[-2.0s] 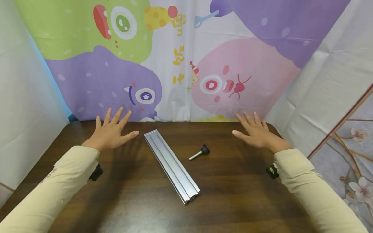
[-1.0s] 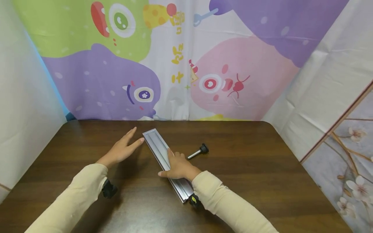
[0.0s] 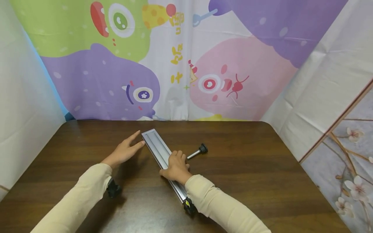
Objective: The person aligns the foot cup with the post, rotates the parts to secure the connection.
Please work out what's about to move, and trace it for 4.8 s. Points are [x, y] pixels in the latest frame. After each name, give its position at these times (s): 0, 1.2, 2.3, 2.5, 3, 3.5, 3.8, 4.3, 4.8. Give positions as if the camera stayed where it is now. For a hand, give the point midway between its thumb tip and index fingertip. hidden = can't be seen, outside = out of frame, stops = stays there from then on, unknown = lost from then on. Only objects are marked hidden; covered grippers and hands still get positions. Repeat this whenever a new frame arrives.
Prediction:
silver aluminum extrusion post: [167, 165] [166, 160] [166, 150] [166, 145] [166, 136] [168, 135] [168, 135] [168, 137] [168, 138]
left hand: [143, 134] [153, 136] [154, 118] [156, 112] [159, 106] [163, 108] [163, 110] [164, 115] [164, 118]
right hand: [165, 164] [166, 158] [169, 158] [169, 154] [168, 149] [168, 148] [168, 149] [169, 153] [170, 154]

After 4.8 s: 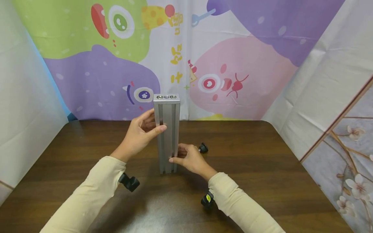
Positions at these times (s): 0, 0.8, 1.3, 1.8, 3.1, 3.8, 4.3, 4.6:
black foot cup with threaded stem: [200, 150] [200, 150] [200, 150] [199, 151] [203, 146] [209, 105] [194, 80] [182, 79]
left hand: [164, 117] [167, 135] [169, 148] [169, 150] stops
right hand: [170, 153] [190, 146] [202, 145] [201, 146] [205, 141] [214, 103] [203, 76] [192, 73]

